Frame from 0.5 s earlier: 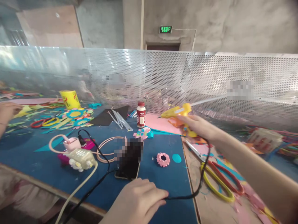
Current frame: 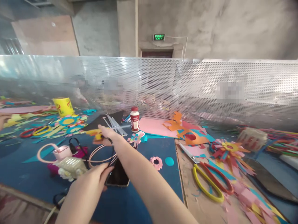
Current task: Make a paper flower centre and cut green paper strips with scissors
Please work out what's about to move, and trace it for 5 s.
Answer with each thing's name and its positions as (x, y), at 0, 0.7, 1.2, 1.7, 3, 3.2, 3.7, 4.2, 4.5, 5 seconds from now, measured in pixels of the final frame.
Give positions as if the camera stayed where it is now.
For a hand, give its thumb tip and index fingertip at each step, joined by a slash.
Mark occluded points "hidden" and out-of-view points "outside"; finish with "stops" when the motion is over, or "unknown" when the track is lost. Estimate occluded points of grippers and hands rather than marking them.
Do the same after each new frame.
yellow hot glue gun: (136, 128) (97, 141) stops
pink folded paper flower ring: (156, 163) (156, 163) (157, 164) (166, 189) (167, 191) (167, 191) (167, 191) (161, 187) (161, 188) (165, 187)
small blue paper circle: (169, 161) (169, 161) (170, 162) (175, 165) (167, 186) (167, 187) (167, 188) (166, 187) stops
left hand: (107, 167)/(111, 168) (148, 165)/(145, 144) (160, 169)/(157, 146) (171, 201)/(164, 164) (169, 180)/(164, 179) (168, 181)/(164, 180) (170, 193)/(164, 168) (165, 201)/(164, 162) (165, 201)/(167, 166) (168, 203)/(166, 165)

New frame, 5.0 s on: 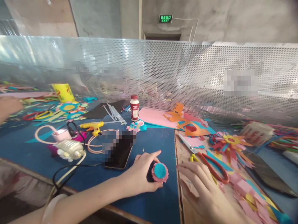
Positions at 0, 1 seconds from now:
pink folded paper flower ring: (160, 172) (172, 180)
small blue paper circle: (160, 170) (172, 180)
left hand: (161, 187)/(162, 152) (161, 182)/(168, 176)
right hand: (188, 182)/(177, 171) (188, 172)/(180, 167)

